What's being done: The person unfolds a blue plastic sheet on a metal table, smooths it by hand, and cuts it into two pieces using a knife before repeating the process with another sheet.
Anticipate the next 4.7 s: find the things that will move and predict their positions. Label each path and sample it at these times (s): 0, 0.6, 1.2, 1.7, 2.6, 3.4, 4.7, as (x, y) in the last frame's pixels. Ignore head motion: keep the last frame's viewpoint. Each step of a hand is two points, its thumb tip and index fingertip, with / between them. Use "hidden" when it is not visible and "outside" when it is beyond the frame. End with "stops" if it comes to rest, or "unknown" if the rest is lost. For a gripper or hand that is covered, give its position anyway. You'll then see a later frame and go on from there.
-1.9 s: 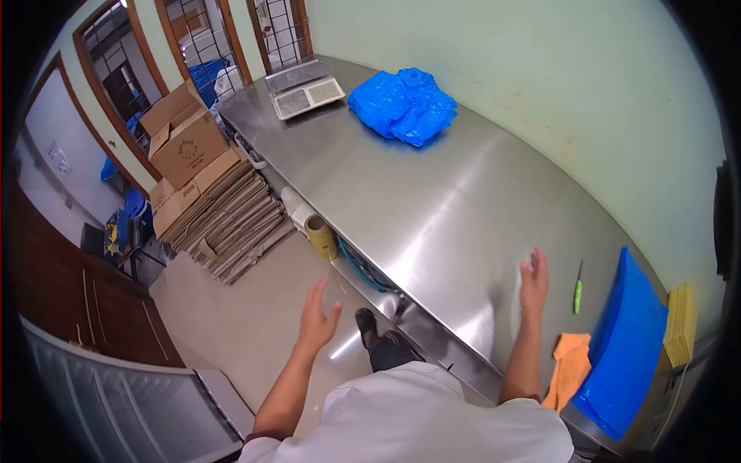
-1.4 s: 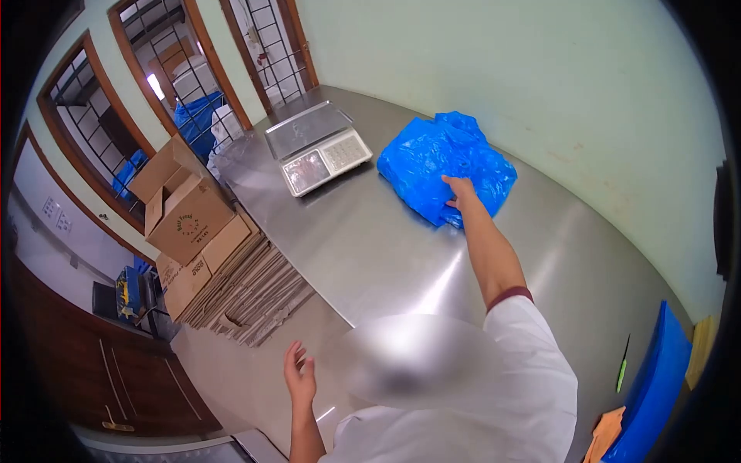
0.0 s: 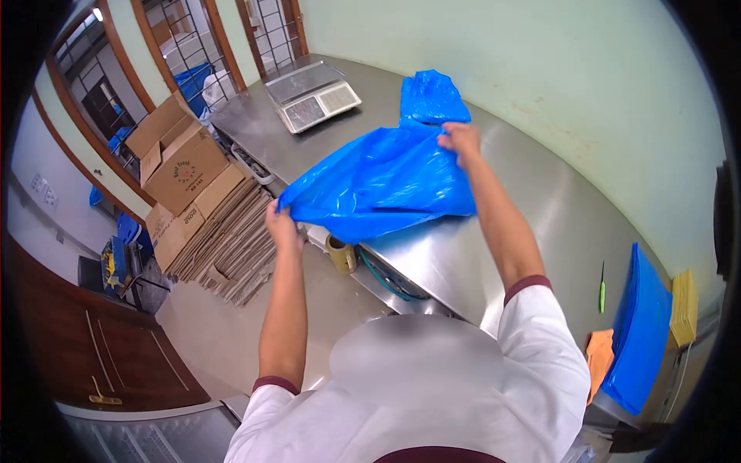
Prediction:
blue plastic sheet: (353, 188) (303, 157) (294, 242) (308, 297) (433, 438) outside outside
blue plastic sheet: (435, 113) (441, 119) (422, 134) stops
left hand: (287, 203)/(286, 199) (224, 235)/(226, 234) (207, 288)/(207, 281) (261, 333)/(269, 338) (409, 366)/(411, 358) (470, 460)/(478, 455) (467, 401)/(471, 397)
right hand: (447, 126)/(442, 126) (486, 85)/(506, 81) (364, 263)/(354, 238) (307, 346)/(308, 328) (505, 450)/(495, 447) outside outside

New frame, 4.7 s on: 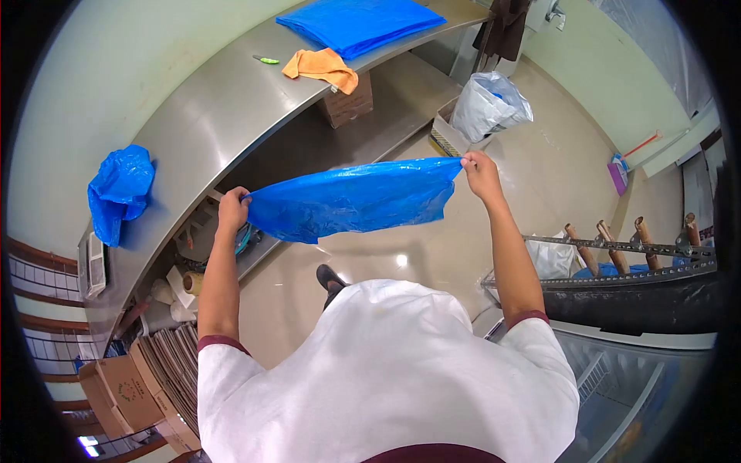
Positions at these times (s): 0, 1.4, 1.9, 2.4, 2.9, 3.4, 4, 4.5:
blue plastic sheet: (353, 199) (372, 205) (354, 232) (355, 243) (373, 237) (358, 248) (359, 255) (368, 251)
left hand: (248, 197)/(247, 194) (373, 172)/(371, 178) (344, 199)/(342, 198) (344, 202)/(338, 192) (367, 242)/(364, 244) (346, 233)/(355, 237) (326, 248)/(335, 246) (337, 242)/(331, 237)
right hand: (466, 159)/(465, 161) (354, 220)/(354, 219) (372, 225)/(371, 225) (384, 239)/(393, 221) (384, 230)/(388, 233) (370, 252)/(370, 245) (394, 234)/(390, 234) (400, 240)/(403, 226)

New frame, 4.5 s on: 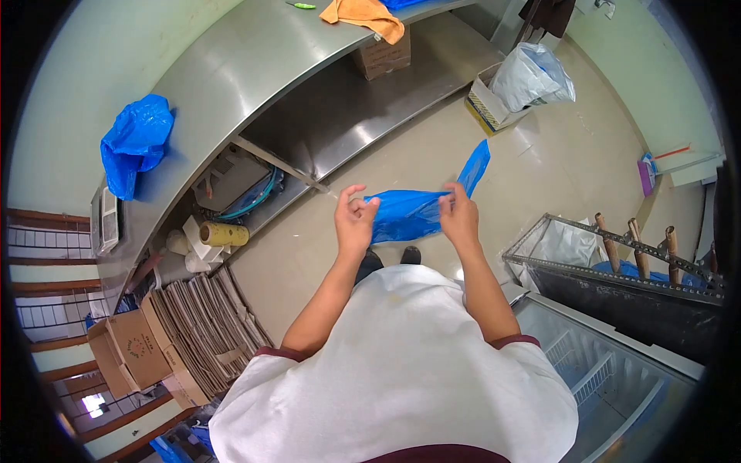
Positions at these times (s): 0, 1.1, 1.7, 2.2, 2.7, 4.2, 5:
blue plastic sheet: (409, 212) (413, 229) (426, 229) (408, 238) (380, 249) (358, 229) (386, 195)
left hand: (377, 198)/(371, 193) (332, 234)/(332, 228) (342, 230)/(345, 230) (319, 236)/(319, 232) (303, 243)/(307, 241) (283, 225)/(283, 221) (295, 188)/(297, 180)
right hand: (442, 202)/(446, 188) (488, 224)/(484, 219) (527, 225)/(525, 223) (505, 236)/(511, 238) (473, 256)/(477, 254) (462, 233)/(463, 227) (522, 192)/(520, 190)

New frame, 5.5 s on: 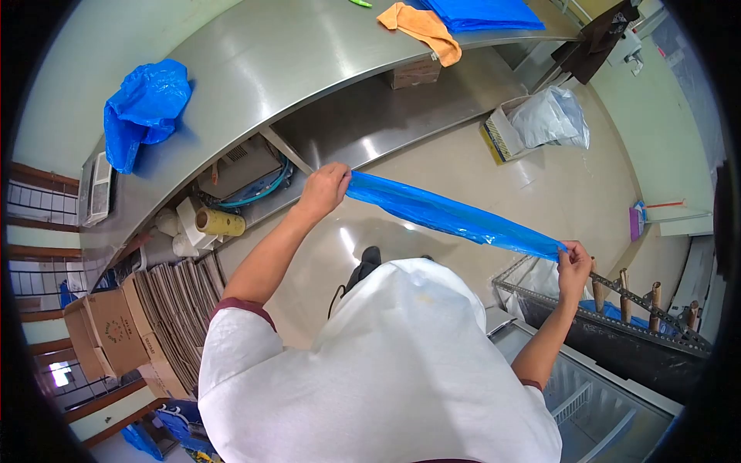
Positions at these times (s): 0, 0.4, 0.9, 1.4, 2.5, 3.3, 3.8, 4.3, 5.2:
blue plastic sheet: (449, 215) (444, 214) (429, 221) (409, 240) (429, 220) (428, 223) (431, 243) (424, 253) (485, 128)
left hand: (349, 179)/(347, 174) (354, 172)/(348, 171) (321, 197)/(316, 198) (327, 241)/(326, 238) (340, 175)/(341, 175) (340, 238)/(341, 236) (347, 223)/(354, 220) (348, 223)/(354, 226) (411, 62)/(408, 60)
right hand: (561, 250)/(559, 247) (550, 246)/(549, 247) (525, 246)/(525, 243) (486, 278)/(486, 273) (522, 223)/(517, 221) (502, 264)/(501, 262) (508, 249)/(502, 245) (494, 260)/(487, 255) (591, 147)/(590, 145)

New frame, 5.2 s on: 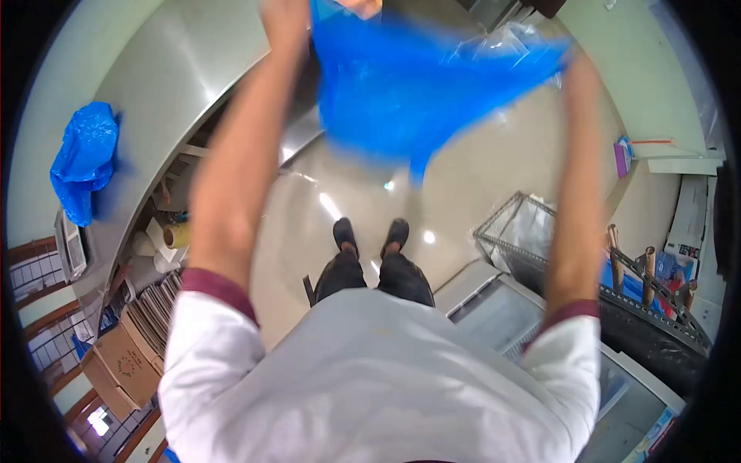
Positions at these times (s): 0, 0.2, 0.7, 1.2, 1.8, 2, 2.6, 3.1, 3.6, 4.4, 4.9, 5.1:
blue plastic sheet: (411, 90) (569, 3) hidden (370, 242) (380, 251) (387, 248) (383, 242) (467, 237) (374, 200) (404, 233) (412, 244) (415, 246)
left hand: (301, 34)/(302, 32) (314, 73)/(314, 71) outside/(267, 1) (285, 215)/(286, 208) (302, 266)/(304, 251) (296, 255)/(295, 248) (376, 263)/(370, 248) (349, 196)/(350, 200) (202, 193)/(205, 186) (250, 235)/(248, 225) (269, 238)/(266, 231) (278, 242)/(274, 234)
right hand: (561, 95)/(559, 91) (569, 154)/(569, 145) (663, 113)/(655, 100) (461, 229)/(459, 231) (466, 252)/(470, 250) (483, 256)/(484, 250) (446, 247)/(448, 244) (531, 254)/(540, 238) (514, 225)/(515, 220) (567, 226)/(566, 220) (577, 228)/(575, 222) (579, 231)/(577, 224)

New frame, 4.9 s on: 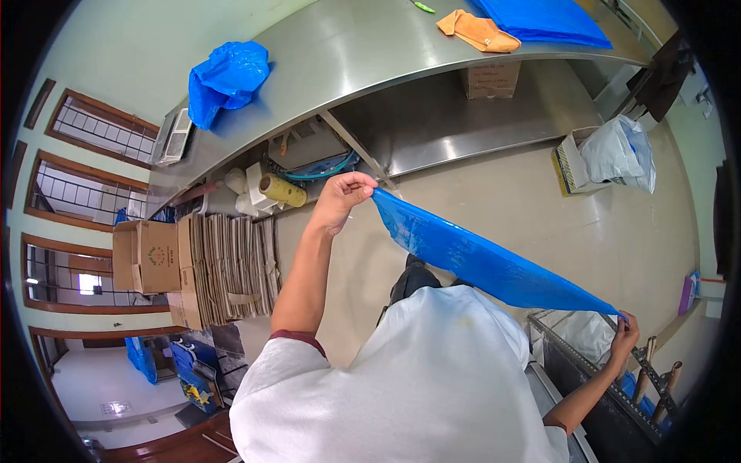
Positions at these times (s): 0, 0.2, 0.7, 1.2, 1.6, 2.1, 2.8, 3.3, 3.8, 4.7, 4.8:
blue plastic sheet: (477, 259) (479, 263) (490, 267) (503, 265) (506, 265) (502, 257) (509, 211) (411, 35) (361, 19) (375, 82) (378, 82)
orange cloth: (478, 31) (478, 31) (478, 31) (478, 31) (478, 31) (478, 31) (478, 31) (478, 31) (478, 31) (472, 9) outside
left hand: (373, 189)/(373, 184) (378, 196)/(377, 190) (386, 201)/(387, 194) (392, 204)/(397, 199) (397, 205)/(400, 193) (388, 186)/(387, 184) (323, 140)/(322, 139) (218, 63)/(218, 64) (241, 31)/(242, 31) (266, 50)/(267, 51) (267, 50)/(268, 51)
right hand: (621, 320)/(622, 314) (622, 324)/(623, 317) (625, 330)/(625, 322) (624, 333)/(624, 327) (625, 333)/(625, 326) (627, 325)/(628, 315) (642, 241)/(637, 241) outside/(587, 9) outside (480, 3)/(482, 1) outside

